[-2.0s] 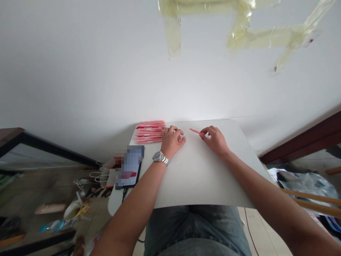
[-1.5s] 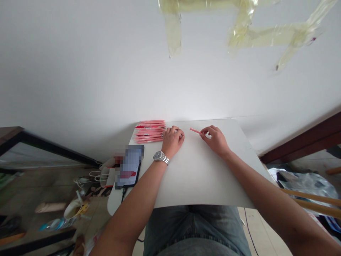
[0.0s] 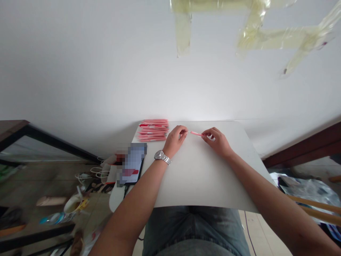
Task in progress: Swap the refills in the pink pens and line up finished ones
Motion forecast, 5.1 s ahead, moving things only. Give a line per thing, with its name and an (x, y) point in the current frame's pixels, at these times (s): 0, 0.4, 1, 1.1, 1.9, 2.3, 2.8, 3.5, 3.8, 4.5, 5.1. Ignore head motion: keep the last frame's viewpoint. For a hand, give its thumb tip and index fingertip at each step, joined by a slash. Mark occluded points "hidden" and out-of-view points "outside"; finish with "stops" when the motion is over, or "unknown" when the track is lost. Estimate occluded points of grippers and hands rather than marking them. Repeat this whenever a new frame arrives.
left hand: (187, 133)/(187, 133) (188, 133)/(189, 133) (187, 134)/(189, 133) (187, 134)/(189, 133) (182, 130)/(183, 130) (181, 132)/(182, 130) (182, 139)/(184, 134) (182, 138)/(184, 135) (184, 139)/(185, 135) (183, 134)/(183, 129) (182, 131)/(184, 127)

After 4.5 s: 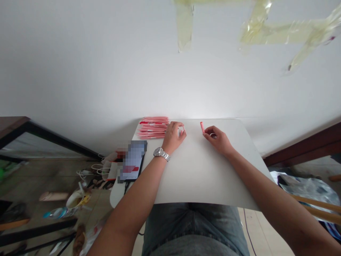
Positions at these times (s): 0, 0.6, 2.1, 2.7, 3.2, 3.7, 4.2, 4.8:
pink pen barrel: (203, 129) (202, 130) (198, 132) stops
left hand: (183, 132)/(184, 127) (182, 129)/(185, 125) (185, 127)/(185, 126) (190, 130)/(189, 129) stops

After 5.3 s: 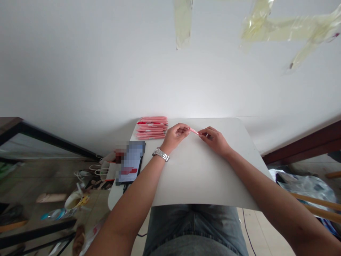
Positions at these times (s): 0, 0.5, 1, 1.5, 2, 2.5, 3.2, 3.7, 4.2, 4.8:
pink pen barrel: (197, 133) (203, 128) (203, 128) (202, 129) (202, 128) (202, 128) (202, 128) (202, 128) (201, 129) (199, 133)
white pen refill: (177, 143) (177, 143) (177, 143) (177, 143) (177, 143) (176, 133) (177, 131) (178, 127) (181, 126) (182, 125)
left hand: (190, 132)/(189, 129) (181, 125)/(183, 127) (180, 130)/(180, 131) (180, 133)/(180, 131) (181, 134)/(181, 132) (177, 133)/(177, 131) (177, 134)/(175, 136) (178, 131)/(176, 133) (182, 129)/(180, 130) (183, 124)/(180, 125)

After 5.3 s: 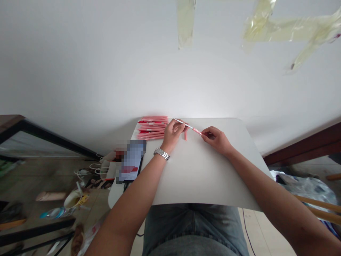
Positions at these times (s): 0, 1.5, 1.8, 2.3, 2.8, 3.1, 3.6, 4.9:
white pen refill: (184, 124) (187, 124) (190, 121) (191, 119) (192, 119) (192, 119) (192, 117) (186, 125)
left hand: (186, 124)/(184, 125) (189, 128)/(189, 126) (184, 124)/(184, 123) (179, 130)/(182, 127) (180, 134)/(181, 131) (180, 133)/(181, 132) (180, 133)/(182, 132) (178, 120)/(175, 119)

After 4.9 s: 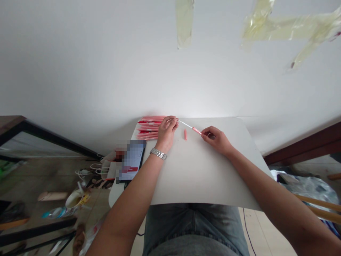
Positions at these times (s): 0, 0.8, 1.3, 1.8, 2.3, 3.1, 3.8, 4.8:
pink pen barrel: (199, 132) (199, 132) (199, 132) (199, 133) (206, 126) (211, 126) (211, 126) (213, 124)
left hand: (177, 120)/(174, 119) (179, 121)/(176, 120) (182, 122)/(180, 122) (182, 121)/(181, 122) (173, 117)/(172, 118) (179, 120)/(178, 121) stops
right hand: (202, 136)/(202, 135) (203, 135)/(202, 135) (203, 136)/(202, 135) (202, 136)/(201, 135) (205, 132)/(207, 130) (211, 128)/(214, 119) (211, 127)/(215, 120) (213, 126)/(218, 121)

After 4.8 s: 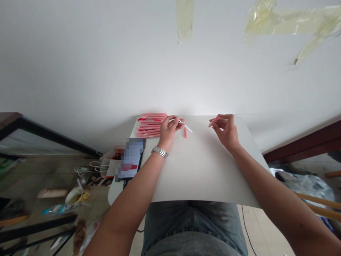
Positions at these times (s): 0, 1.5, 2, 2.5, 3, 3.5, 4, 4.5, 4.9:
pink pen barrel: (214, 122) (201, 130) (202, 130) (202, 131) (202, 131) (207, 125) (214, 123) (214, 122) (210, 127)
left hand: (179, 118)/(178, 119) (183, 119)/(182, 121) (187, 122)/(187, 124) (187, 123)/(188, 124) (188, 124)/(188, 125) (178, 118)/(178, 119) (180, 119)/(180, 119) (182, 120)/(182, 119) (183, 120)/(183, 120)
right hand: (213, 124)/(218, 119) (203, 133)/(199, 130) (203, 132)/(200, 129) (202, 132)/(200, 131) (201, 132)/(200, 131) (207, 127)/(207, 123) (213, 124)/(215, 118) (213, 124)/(216, 118) (210, 125)/(214, 122)

